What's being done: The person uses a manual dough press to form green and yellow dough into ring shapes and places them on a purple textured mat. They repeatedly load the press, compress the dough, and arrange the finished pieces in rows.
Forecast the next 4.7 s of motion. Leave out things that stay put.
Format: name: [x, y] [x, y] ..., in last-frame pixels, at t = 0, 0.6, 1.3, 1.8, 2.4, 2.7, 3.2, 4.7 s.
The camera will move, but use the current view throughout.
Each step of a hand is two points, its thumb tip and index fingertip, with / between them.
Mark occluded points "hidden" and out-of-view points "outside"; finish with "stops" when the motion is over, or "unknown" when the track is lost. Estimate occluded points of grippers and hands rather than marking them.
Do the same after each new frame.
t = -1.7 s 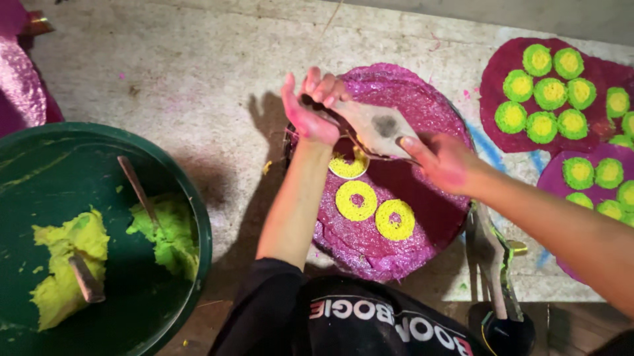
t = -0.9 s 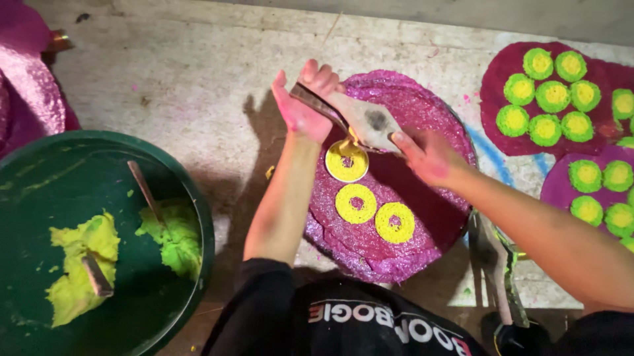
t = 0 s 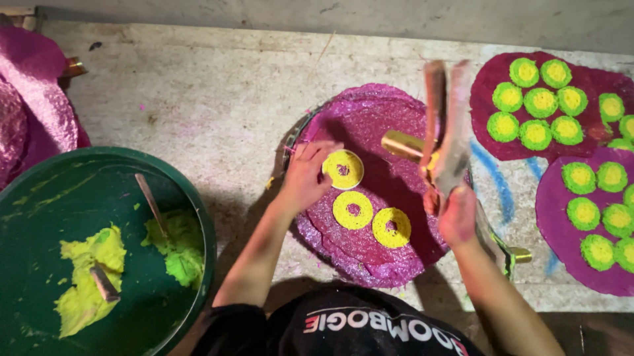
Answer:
wooden dough press with brass nozzle: [441, 153] [506, 182] [429, 260] [487, 295] outside outside [139, 312] outside
white plastic ring mold: [343, 169] [360, 143] [353, 140] stops
long wooden spatula: [104, 283] [104, 283] [104, 283] [104, 283] [104, 283] [104, 283] hidden [43, 306]
lump of yellow dough: [91, 279] [91, 279] [91, 279] [91, 279] [91, 279] [91, 279] [91, 279] [51, 310]
left hand: [330, 178]/[341, 146] [356, 171]/[354, 102] [426, 348]/[478, 323] outside outside outside outside/[139, 350] outside
right hand: [466, 189]/[433, 188] [522, 230]/[475, 209] [425, 272]/[417, 326] [482, 297]/[460, 347] outside outside [116, 294]/[58, 316] [104, 291]/[86, 282]

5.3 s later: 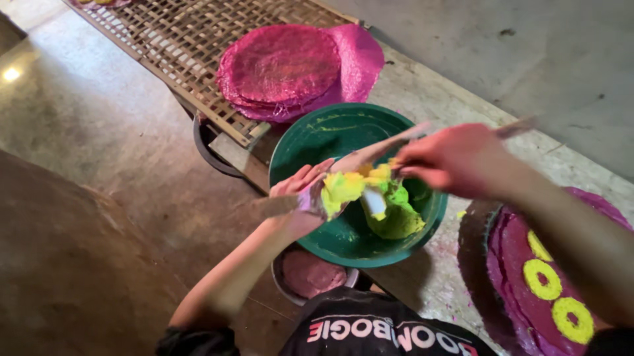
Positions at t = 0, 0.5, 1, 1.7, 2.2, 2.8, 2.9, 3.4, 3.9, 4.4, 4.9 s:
wooden dough press with brass nozzle: [332, 186] [326, 187] [325, 186] [287, 146] [280, 134] [390, 196] [452, 213] [592, 340] outside outside outside
white plastic ring mold: [582, 215] [582, 215] [582, 215] [582, 215] [582, 215] [582, 215] [582, 215] [582, 215] [582, 215] [582, 215] [564, 226]
long wooden spatula: [456, 150] [463, 190] [450, 185] [345, 204] [346, 194] [293, 201] stops
round tray lined with purple mats: [570, 277] [570, 277] [570, 277] [570, 277] [570, 277] [570, 277] [570, 277] [570, 277] [570, 277] [559, 259] [613, 264]
left hand: [339, 202]/[332, 175] [326, 192]/[328, 165] [325, 202]/[325, 173] [304, 154]/[293, 136] [307, 153]/[261, 113] [370, 248]/[385, 220] [427, 277]/[450, 247] [572, 353]/[589, 343] [610, 273]/outside [516, 210]/[499, 197] [550, 263]/[574, 233]
right hand: [414, 179]/[406, 169] [421, 215]/[402, 202] [396, 210]/[393, 203] [355, 216]/[341, 191] [350, 199]/[343, 182] [486, 174]/[419, 133] [560, 184]/[512, 126] outside outside/[629, 346] outside outside

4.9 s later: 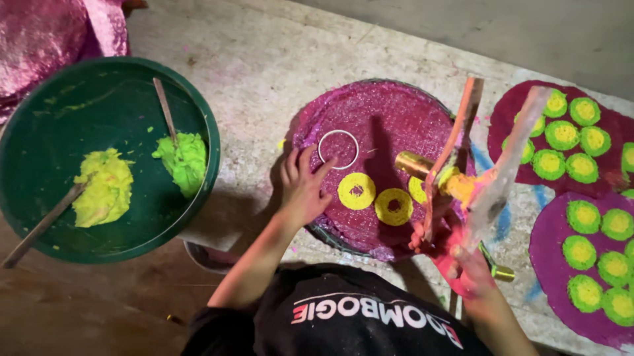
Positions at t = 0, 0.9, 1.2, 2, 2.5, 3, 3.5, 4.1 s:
wooden dough press with brass nozzle: [464, 188] [366, 157] [338, 142] [331, 138] [346, 124] [384, 117] [440, 157] [465, 171]
white plastic ring mold: [338, 149] [309, 160] [309, 160] [309, 160] [309, 160] [309, 160] [326, 158] [339, 128]
left hand: [327, 193]/[333, 157] [284, 107]/[296, 95] [253, 93]/[264, 88] [256, 83]/[267, 85] [274, 72]/[290, 70] [311, 147]/[315, 124] [320, 175]/[332, 142] [339, 161]/[337, 100]
right hand: [457, 248]/[435, 205] [420, 169]/[401, 202] [370, 155]/[368, 183] [360, 158]/[360, 174] [378, 146]/[377, 156] [405, 151]/[395, 156] [455, 199]/[420, 185] [478, 219]/[436, 201]

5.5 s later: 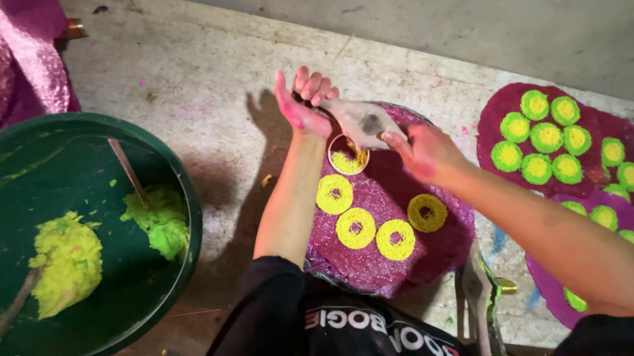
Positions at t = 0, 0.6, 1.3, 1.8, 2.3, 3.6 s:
wooden dough press with brass nozzle: [363, 124] [371, 125] [382, 109] [456, 173] [486, 222] [355, 273]
white plastic ring mold: [349, 154] [349, 154] [349, 154] [349, 159] [384, 202] [326, 290]
left hand: [277, 72]/[298, 91] [290, 78]/[308, 96] [323, 124]/[326, 120] [345, 168]/[335, 124] [398, 228]/[399, 162] outside
right hand: [385, 138]/[404, 149] [396, 132]/[411, 147] [416, 128]/[405, 129] [454, 197]/[439, 198] [491, 253]/[449, 269] [375, 283]/[365, 340]

